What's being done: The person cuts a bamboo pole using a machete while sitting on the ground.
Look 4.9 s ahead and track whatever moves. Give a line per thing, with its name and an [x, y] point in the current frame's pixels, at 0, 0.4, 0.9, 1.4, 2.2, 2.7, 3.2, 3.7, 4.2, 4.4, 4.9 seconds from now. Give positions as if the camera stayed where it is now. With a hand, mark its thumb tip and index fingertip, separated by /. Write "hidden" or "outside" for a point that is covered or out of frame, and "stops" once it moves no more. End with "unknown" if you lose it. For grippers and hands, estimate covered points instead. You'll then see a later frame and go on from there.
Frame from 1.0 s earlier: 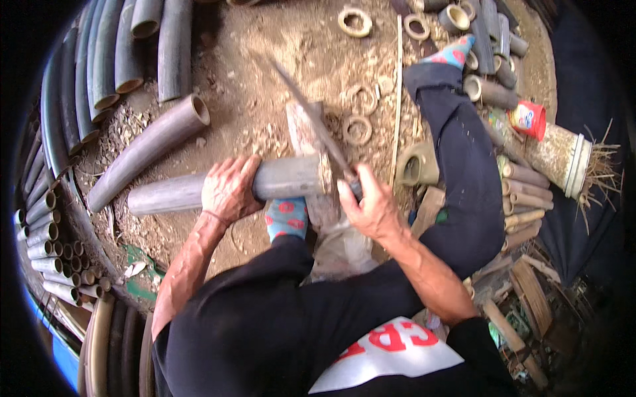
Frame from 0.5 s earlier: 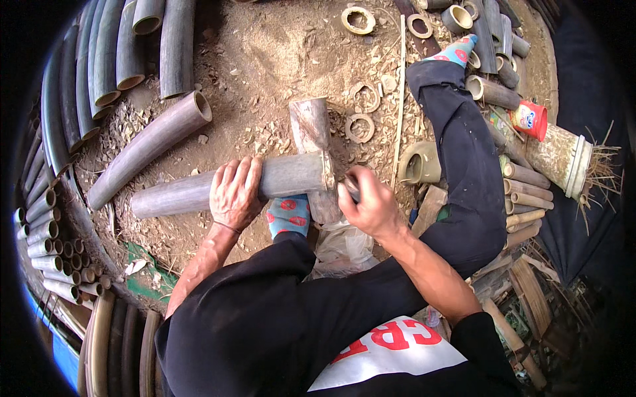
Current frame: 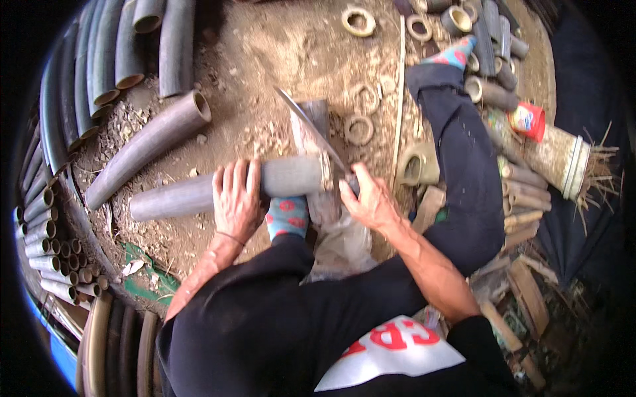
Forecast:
machete: [314, 131] [308, 135] [310, 125] [318, 141] [317, 125] [316, 119] [319, 140] [313, 122] [303, 99] [312, 126] [311, 103]
left hand: [257, 192]/[254, 155] [260, 201]/[257, 166] [258, 199]/[254, 164] [258, 192]/[254, 163] [244, 203]/[254, 154] [241, 199]/[247, 158] [245, 193]/[246, 159] [247, 188]/[245, 158] [242, 203]/[240, 154] [244, 203]/[242, 162] [243, 198]/[238, 165]

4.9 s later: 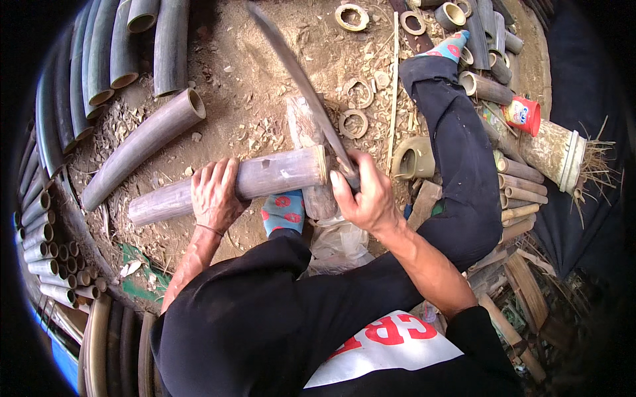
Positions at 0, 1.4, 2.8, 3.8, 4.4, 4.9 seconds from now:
gray bamboo pole: [228, 184] [231, 184] [231, 180] [230, 180] [204, 180] [229, 186]
machete: [309, 97] [313, 132] [311, 120] [313, 119] [331, 121] [316, 128]
left hand: [242, 193]/[236, 161] [242, 195]/[238, 164] [237, 195]/[237, 158] [238, 183]/[234, 153] [130, 183]/[144, 168] [220, 210]/[187, 191]
right hand: [334, 173]/[346, 156] [337, 176]/[346, 164] [340, 180]/[349, 167] [338, 171]/[348, 163] [357, 167]/[368, 157] [347, 195]/[357, 178]

